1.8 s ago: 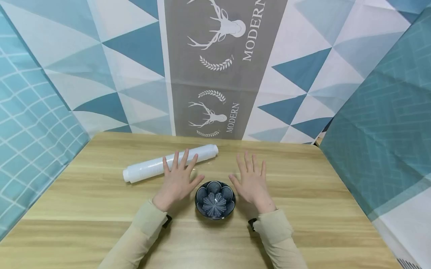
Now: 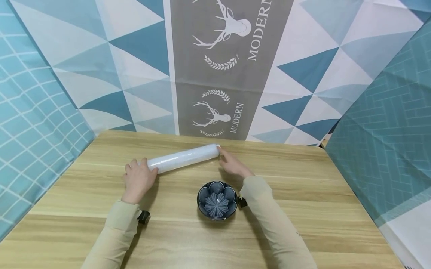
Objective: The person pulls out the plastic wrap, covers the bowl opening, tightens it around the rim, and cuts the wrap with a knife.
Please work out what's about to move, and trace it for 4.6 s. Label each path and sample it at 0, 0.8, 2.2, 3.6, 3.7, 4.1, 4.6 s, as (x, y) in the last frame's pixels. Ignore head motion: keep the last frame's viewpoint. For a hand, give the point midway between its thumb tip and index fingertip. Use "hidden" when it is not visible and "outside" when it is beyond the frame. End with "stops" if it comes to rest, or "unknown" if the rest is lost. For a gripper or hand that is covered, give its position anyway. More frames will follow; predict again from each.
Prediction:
white plastic wrap roll: (174, 161) (177, 162) (190, 162) (205, 164) (206, 164) (209, 165) (212, 166)
left hand: (144, 165) (147, 166) (161, 164) (176, 162) (176, 162) (179, 162) (182, 162)
right hand: (214, 154) (217, 154) (230, 159) (244, 163) (245, 163) (247, 166) (250, 169)

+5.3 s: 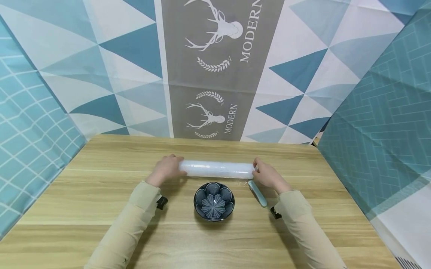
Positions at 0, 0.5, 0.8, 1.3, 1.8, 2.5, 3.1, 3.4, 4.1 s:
left hand: (180, 166) (180, 163) (181, 161) (186, 162) (186, 163) (188, 164) (189, 164) (188, 165) (188, 169)
right hand: (250, 170) (250, 167) (249, 165) (244, 161) (234, 172) stops

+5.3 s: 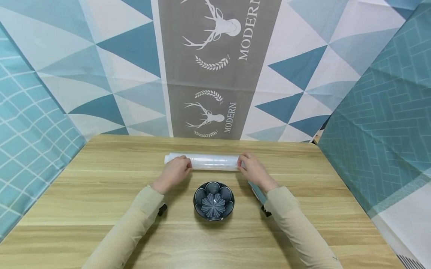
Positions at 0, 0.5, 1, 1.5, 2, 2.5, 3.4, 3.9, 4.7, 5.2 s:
white plastic wrap roll: (211, 162) (211, 165) (211, 168) (210, 168) (210, 171) (209, 172) (210, 174) stops
left hand: (185, 169) (184, 172) (186, 173) (186, 173) (186, 174) (185, 173) (184, 171) (183, 170) (182, 176) (182, 182)
right hand: (235, 168) (236, 170) (238, 171) (239, 173) (241, 175) (241, 175) (243, 173) (245, 172) (249, 178) (251, 184)

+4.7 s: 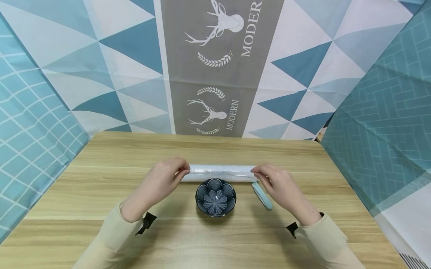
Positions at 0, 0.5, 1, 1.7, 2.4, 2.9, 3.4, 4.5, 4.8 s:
left hand: (184, 172) (184, 179) (185, 191) (183, 208) (187, 218) (188, 223) (188, 222) (188, 216) (188, 215)
right hand: (251, 175) (253, 181) (255, 189) (254, 208) (253, 221) (252, 226) (250, 226) (243, 215) (239, 212)

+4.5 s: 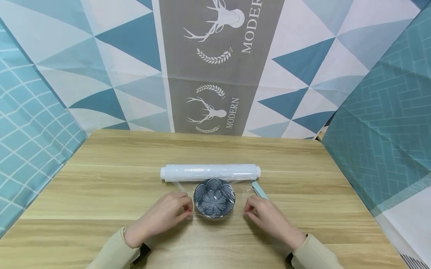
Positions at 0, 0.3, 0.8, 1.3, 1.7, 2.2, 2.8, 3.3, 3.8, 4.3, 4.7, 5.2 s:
left hand: (186, 217) (187, 215) (186, 212) (187, 207) (188, 206) (187, 205) (187, 207) (185, 203) (183, 199) (187, 201) stops
right hand: (243, 215) (238, 212) (236, 207) (233, 203) (233, 199) (232, 198) (233, 196) (234, 199) (237, 200) (232, 204) stops

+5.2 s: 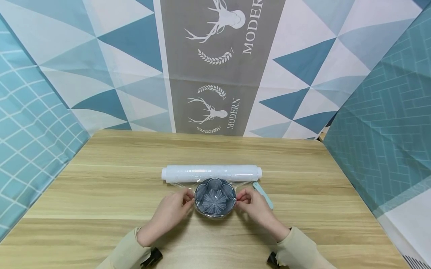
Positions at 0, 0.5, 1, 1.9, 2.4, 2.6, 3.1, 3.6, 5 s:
dark blue patterned bowl: (215, 198) (215, 198) (215, 198) (215, 198) (215, 198) (215, 198) (214, 197) (208, 196) (199, 197)
left hand: (189, 203) (188, 203) (188, 209) (189, 202) (200, 208) (201, 207) (199, 206) (192, 202) (181, 199)
right hand: (233, 203) (232, 203) (233, 205) (241, 192) (234, 167) (229, 168) (225, 169) (224, 170) (227, 183)

